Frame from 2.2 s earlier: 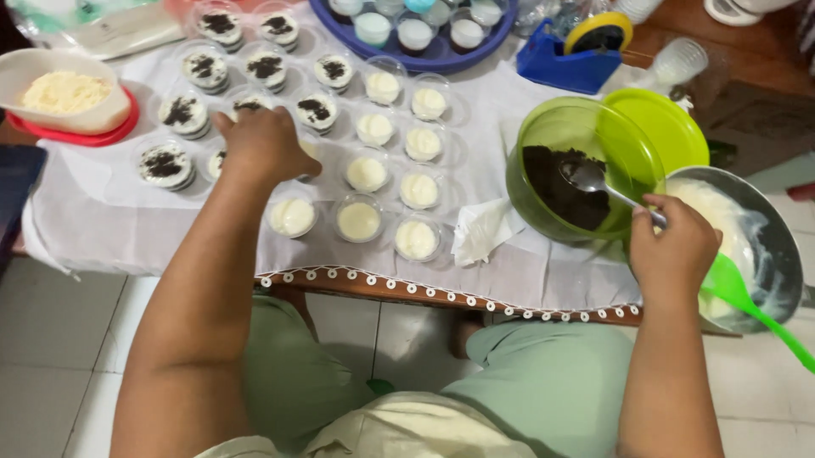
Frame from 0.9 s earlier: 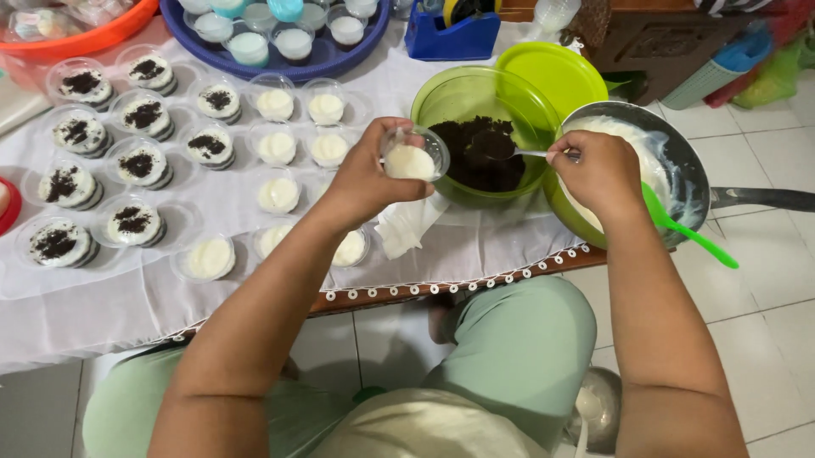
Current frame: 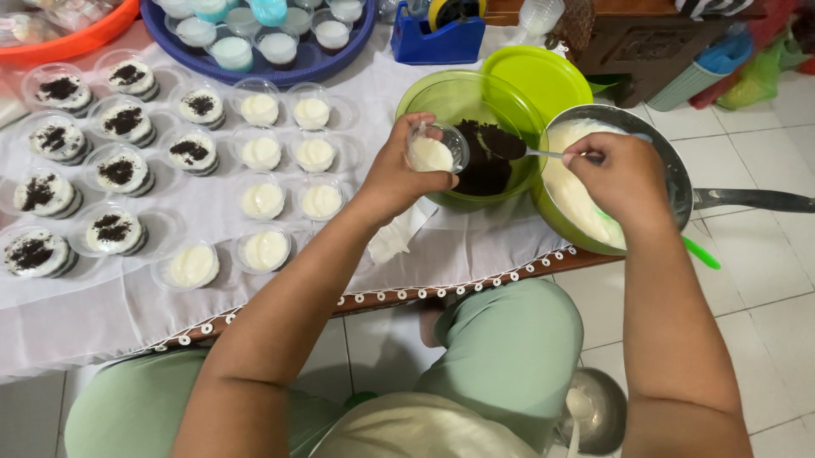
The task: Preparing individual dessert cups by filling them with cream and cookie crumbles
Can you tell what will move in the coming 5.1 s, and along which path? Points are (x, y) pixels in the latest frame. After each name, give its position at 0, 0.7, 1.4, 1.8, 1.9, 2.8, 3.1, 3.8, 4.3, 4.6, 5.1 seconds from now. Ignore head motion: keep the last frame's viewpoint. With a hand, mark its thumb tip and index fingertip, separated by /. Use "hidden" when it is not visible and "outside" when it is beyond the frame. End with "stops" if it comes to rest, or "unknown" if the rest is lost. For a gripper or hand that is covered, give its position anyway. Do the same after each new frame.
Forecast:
clear plastic dessert cup: (437, 151) (468, 147) (453, 146) (447, 154) (437, 148) (418, 150) (445, 155) (447, 177) (443, 167) stops
metal spoon: (536, 153) (514, 139) (559, 128) (553, 125) (553, 127) (525, 144) (505, 139) (489, 175) stops
left hand: (456, 180)/(433, 121) (480, 177)/(465, 115) (460, 182)/(451, 115) (453, 195)/(447, 117) (447, 187)/(431, 109) (427, 186)/(415, 120) (452, 189)/(440, 126) (454, 206)/(446, 141) (457, 200)/(426, 126) (462, 191)/(422, 135) (458, 190)/(426, 136)
right hand: (572, 167)/(569, 159) (552, 149)/(544, 147) (592, 143)/(598, 141) (581, 136)/(585, 139) (586, 140)/(592, 138) (558, 151)/(562, 148) (531, 145)/(544, 151) (521, 174)/(524, 175) (515, 176)/(519, 175) (516, 179)/(519, 178) (524, 175)/(526, 176)

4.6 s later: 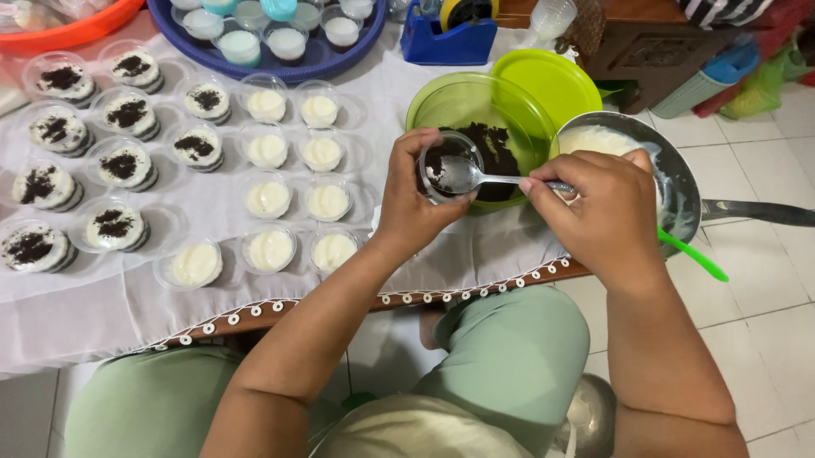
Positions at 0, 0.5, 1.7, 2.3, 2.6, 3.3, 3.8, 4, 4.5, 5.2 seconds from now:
clear plastic dessert cup: (450, 167) (455, 170) (426, 164) (454, 191) (456, 202) (515, 190) (563, 216) (591, 211) (597, 212) (615, 216)
metal spoon: (494, 178) (500, 176) (531, 188) (520, 185) (565, 177) stops
green plastic ladle: (670, 239) (670, 239) (670, 239) (670, 239) (666, 222) (713, 239) (696, 236) (715, 232) (713, 235) (751, 229)
left hand: (472, 194)/(435, 136) (469, 194)/(439, 138) (459, 185)/(415, 136) (488, 222)/(451, 155) (480, 235)/(459, 175) (508, 217)/(529, 174) (566, 251)/(566, 194) (593, 248)/(591, 193) (601, 243)/(595, 190) (616, 252)/(615, 192)
right hand: (530, 185)/(532, 184) (537, 181)/(540, 183) (563, 193)/(568, 197) (543, 187)/(547, 187) (666, 210)/(680, 204) (725, 240)/(733, 249) (706, 253)/(707, 257) (721, 253)/(722, 260) (724, 256)/(723, 265) (760, 256)/(768, 259)

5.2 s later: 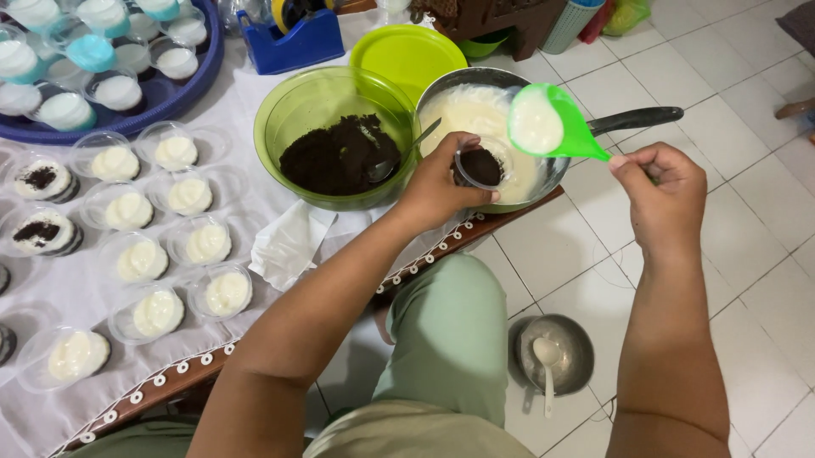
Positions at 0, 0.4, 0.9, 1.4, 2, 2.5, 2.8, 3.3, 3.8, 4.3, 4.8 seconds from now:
clear plastic dessert cup: (481, 165) (482, 167) (474, 169) (467, 173) (467, 178) (458, 186) (450, 182) (458, 188) (463, 186) (457, 181) (383, 196)
green plastic ladle: (586, 144) (558, 155) (551, 149) (543, 153) (540, 160) (538, 163) (533, 164) (534, 162) (533, 160) (548, 146) (519, 164)
left hand: (491, 201)/(476, 142) (493, 202)/(478, 141) (487, 199)/(470, 146) (481, 201)/(469, 154) (476, 204)/(465, 152) (466, 219)/(454, 156) (465, 216)/(444, 155) (469, 221)/(453, 167) (477, 220)/(454, 159) (475, 206)/(449, 164) (402, 225)/(362, 169)
right hand: (618, 164)/(625, 166) (588, 174)/(601, 168) (580, 170)/(598, 167) (574, 175)/(592, 173) (572, 184)/(593, 183) (572, 188)/(592, 185) (567, 189)/(590, 188) (570, 188)/(584, 191) (569, 188)/(581, 188) (586, 179)/(598, 182) (552, 169)/(556, 174)

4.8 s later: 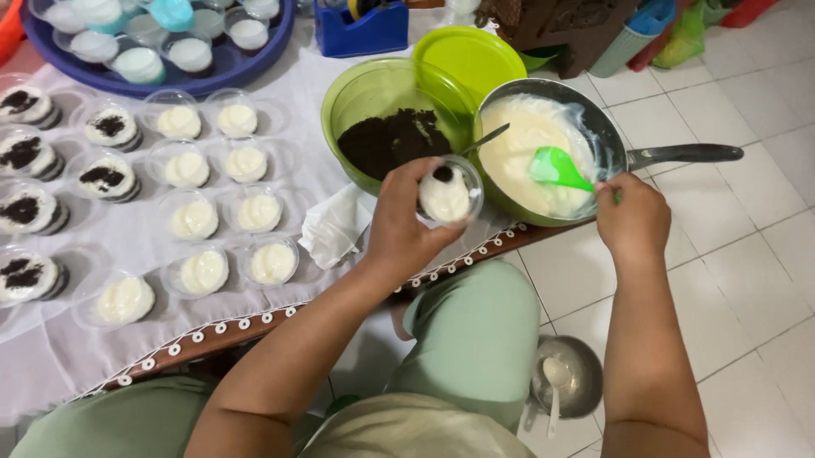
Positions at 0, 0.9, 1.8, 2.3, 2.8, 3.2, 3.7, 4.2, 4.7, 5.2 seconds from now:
clear plastic dessert cup: (448, 192) (368, 205) (331, 163) (344, 155) (363, 154) (359, 154) (362, 160) (346, 154) (125, 193) (84, 225)
metal spoon: (474, 146) (462, 144) (430, 150) (476, 123) (433, 123) (430, 133) (438, 131) (468, 112) (432, 140) (440, 136)
left hand: (461, 222)/(434, 162) (397, 236)/(357, 175) (363, 182)/(315, 138) (371, 183)/(327, 135) (384, 182)/(349, 129) (381, 183)/(346, 132) (383, 189)/(347, 134) (371, 188)/(331, 129) (167, 218)/(76, 142) (121, 231)/(43, 216)
right hand: (604, 189)/(607, 194) (484, 129)/(482, 132) (449, 146)/(451, 141) (501, 122)/(512, 126) (463, 126)/(471, 127) (459, 134)/(474, 140) (467, 136)/(479, 142) (500, 130)/(510, 130) (456, 147)/(462, 149) (465, 142)/(471, 147)

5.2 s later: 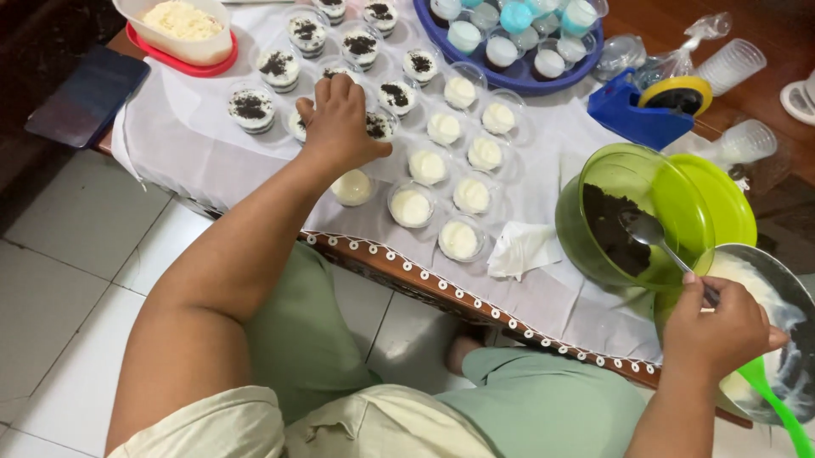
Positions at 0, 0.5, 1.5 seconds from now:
metal spoon: (672, 257) (660, 256) (676, 232)
left hand: (385, 148)/(356, 105) (380, 161)/(350, 113) (349, 204)/(350, 161)
right hand: (696, 280)/(700, 288) (685, 282)/(688, 287) (709, 247)/(711, 251)

